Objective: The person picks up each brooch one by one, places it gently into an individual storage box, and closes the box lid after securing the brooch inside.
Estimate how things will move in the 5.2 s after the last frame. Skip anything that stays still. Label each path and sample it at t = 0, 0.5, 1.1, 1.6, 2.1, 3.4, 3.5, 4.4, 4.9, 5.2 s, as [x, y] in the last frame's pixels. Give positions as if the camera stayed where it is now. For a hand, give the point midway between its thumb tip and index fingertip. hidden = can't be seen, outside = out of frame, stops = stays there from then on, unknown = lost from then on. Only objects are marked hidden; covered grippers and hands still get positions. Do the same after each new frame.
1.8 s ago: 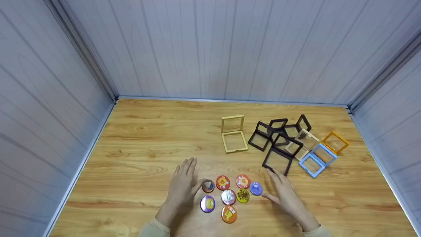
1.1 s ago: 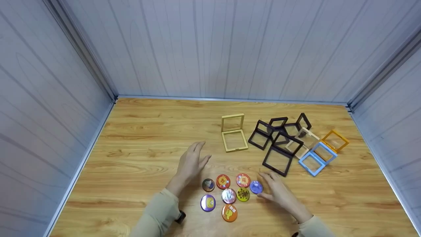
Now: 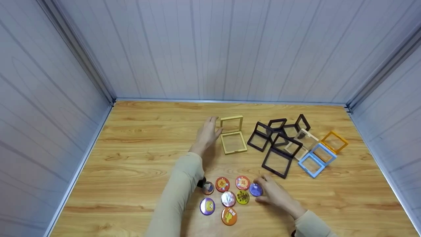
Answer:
yellow hinged display box: [233, 137] [233, 137] [234, 137] [233, 137] [233, 139] [228, 150] [228, 151] [227, 158] stops
blue round brooch: [256, 190] [256, 190] [256, 190] [257, 191] [257, 192] [249, 172] [247, 171] [237, 162] [232, 160] [231, 160]
left hand: [218, 121] [220, 120] [222, 120] [222, 120] [220, 124] [212, 137] [212, 138] [211, 145] stops
right hand: [253, 190] [253, 190] [254, 191] [254, 190] [254, 190] [247, 172] [246, 171] [235, 161] [230, 160] [229, 160]

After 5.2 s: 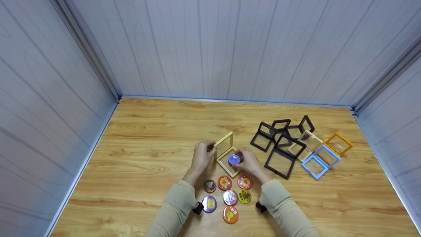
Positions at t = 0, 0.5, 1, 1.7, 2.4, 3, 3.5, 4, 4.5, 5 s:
left hand: [214, 144] [214, 144] [214, 144] [215, 144] [215, 145] [219, 149] [224, 157] [230, 167] [229, 172] [230, 172]
right hand: [232, 159] [231, 159] [231, 160] [239, 159] [244, 163] stops

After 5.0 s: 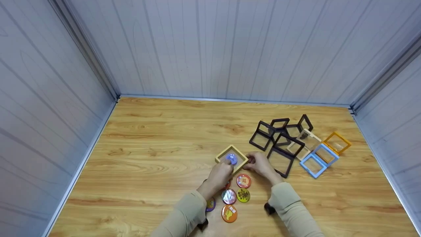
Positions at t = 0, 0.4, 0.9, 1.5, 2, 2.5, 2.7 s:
yellow hinged display box: [232, 160] [231, 160] [230, 157] [224, 152] [219, 148] [211, 145] [208, 144]
blue round brooch: [232, 159] [231, 159] [230, 156] [224, 151] [219, 148] [211, 145] [208, 144]
left hand: [229, 171] [230, 172] [226, 167] [218, 161] [210, 156] unknown
right hand: [240, 162] [241, 162] [243, 161] [251, 146] [264, 127] [267, 124] [267, 124]

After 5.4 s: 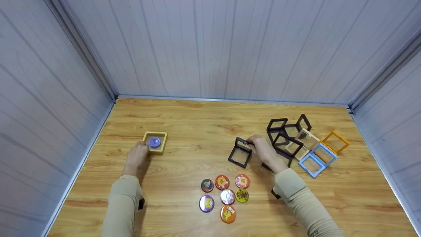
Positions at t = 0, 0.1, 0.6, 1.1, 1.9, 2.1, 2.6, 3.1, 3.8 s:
left hand: [144, 151] [143, 151] [140, 153] [139, 150] [179, 163] [188, 169] [210, 176] [222, 180] [223, 180]

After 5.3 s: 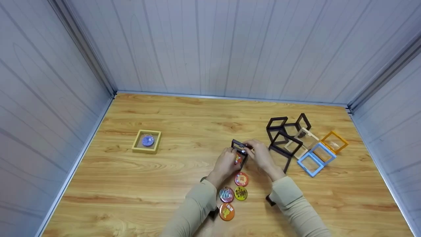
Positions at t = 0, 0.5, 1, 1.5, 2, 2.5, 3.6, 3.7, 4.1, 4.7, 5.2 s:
left hand: [235, 156] [236, 155] [235, 155] [225, 160] [224, 162] [224, 162] [224, 162] [224, 162] [224, 162] [224, 158] [230, 160]
right hand: [241, 145] [242, 145] [241, 145] [243, 145] [245, 147] [242, 151] [236, 164] [235, 165] [235, 167] [235, 165] [245, 157]

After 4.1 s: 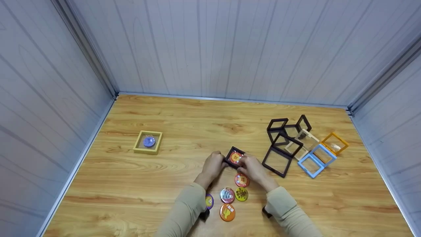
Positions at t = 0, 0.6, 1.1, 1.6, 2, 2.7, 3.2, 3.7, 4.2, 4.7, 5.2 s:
small black hinged display box: [236, 157] [237, 158] [238, 159] [237, 159] [231, 157] [217, 152] [203, 149] [192, 146] [182, 145] [176, 144] [175, 143]
red round brooch with orange figure: [236, 157] [237, 158] [238, 159] [236, 158] [231, 157] [217, 152] [203, 149] [192, 146] [182, 144] [176, 143] [175, 142]
large black hinged display box: [282, 155] [282, 155] [282, 155] [282, 155] [282, 155] [281, 155] [281, 155] [278, 156] [273, 157] [267, 159] [261, 162]
left hand: [225, 163] [225, 159] [230, 160] [229, 160] [224, 160] [210, 155] [198, 151] [186, 149] [175, 149] [171, 148] [169, 148]
right hand: [236, 167] [236, 166] [246, 158] [261, 152] [276, 146] [295, 140] [296, 143] [295, 144] [289, 146] [284, 149] [276, 151]

